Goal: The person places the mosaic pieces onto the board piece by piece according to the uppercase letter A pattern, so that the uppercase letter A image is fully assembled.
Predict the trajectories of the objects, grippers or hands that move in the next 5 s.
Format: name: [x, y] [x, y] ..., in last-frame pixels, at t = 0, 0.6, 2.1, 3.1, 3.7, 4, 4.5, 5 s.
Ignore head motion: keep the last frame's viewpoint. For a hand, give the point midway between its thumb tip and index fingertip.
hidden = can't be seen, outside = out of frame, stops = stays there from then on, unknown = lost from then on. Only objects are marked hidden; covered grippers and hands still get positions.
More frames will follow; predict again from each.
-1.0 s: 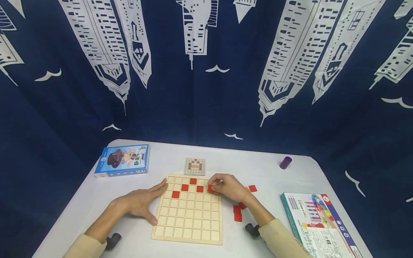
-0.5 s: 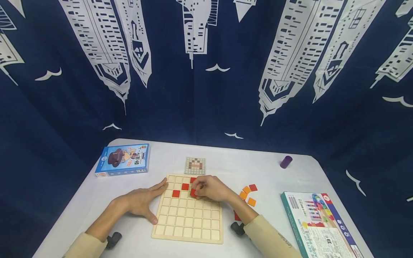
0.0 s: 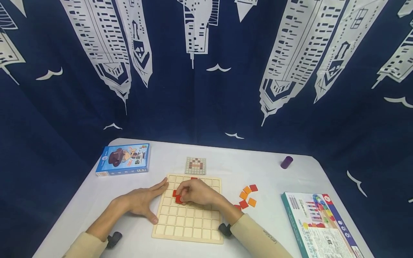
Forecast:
right hand: [183, 198] [179, 201] [181, 201] [236, 198] [240, 207] stops

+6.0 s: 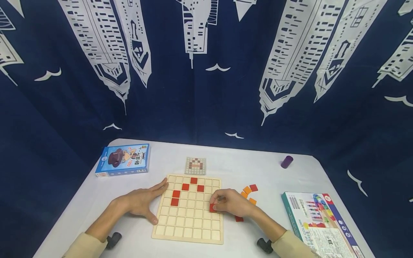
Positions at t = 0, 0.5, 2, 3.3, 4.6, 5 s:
red square tile: [213, 208] [197, 208] [173, 211] stops
right hand: [216, 206] [200, 206] [178, 210] [178, 211] [242, 187] [256, 186]

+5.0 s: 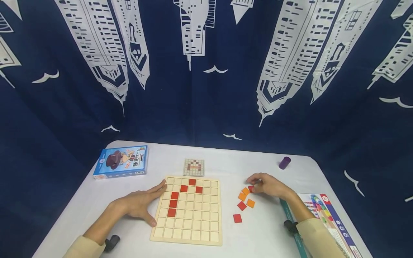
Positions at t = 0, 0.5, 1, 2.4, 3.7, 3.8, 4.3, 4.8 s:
red square tile: [252, 188] [252, 188] [252, 186] [242, 182] [206, 198] stops
right hand: [254, 187] [256, 189] [257, 188] [246, 182] [211, 198] stops

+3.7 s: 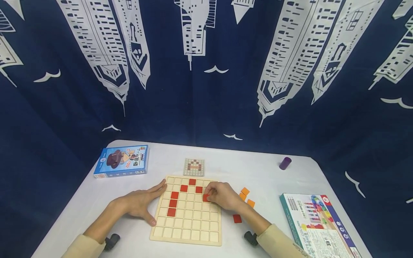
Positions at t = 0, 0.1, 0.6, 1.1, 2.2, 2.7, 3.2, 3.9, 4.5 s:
red square tile: [241, 206] [241, 206] [241, 206] [241, 206] [241, 206] [242, 206] [242, 205] [240, 204] [229, 206]
right hand: [211, 198] [211, 197] [210, 197] [210, 198] [228, 198] [245, 208] [244, 207] [242, 205] [232, 205]

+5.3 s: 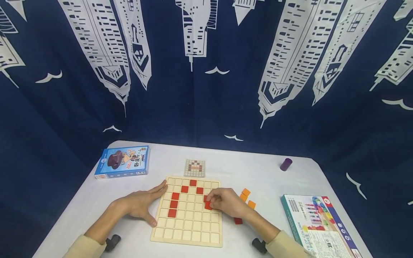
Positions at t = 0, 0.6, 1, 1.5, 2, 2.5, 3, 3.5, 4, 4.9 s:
red square tile: [238, 221] [238, 221] [238, 221] [238, 221] [238, 221] [238, 221] [237, 218] [236, 217] [234, 216] [220, 214]
right hand: [213, 204] [211, 206] [211, 207] [211, 207] [223, 206] [241, 219] [239, 220] [238, 219] [236, 217] [224, 213]

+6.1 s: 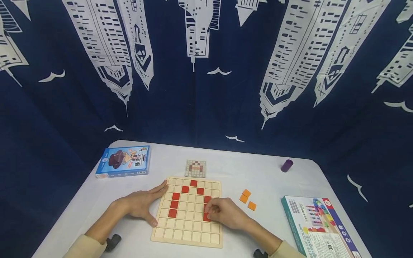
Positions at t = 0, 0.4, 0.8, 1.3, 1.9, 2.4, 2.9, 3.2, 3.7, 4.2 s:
orange square tile: [247, 193] [247, 193] [247, 193] [247, 193] [247, 193] [247, 193] [247, 193] [246, 195] [243, 196] [214, 196]
right hand: [211, 216] [211, 216] [211, 216] [211, 216] [213, 215] [241, 199] [250, 196] [248, 197] [245, 196] [219, 194]

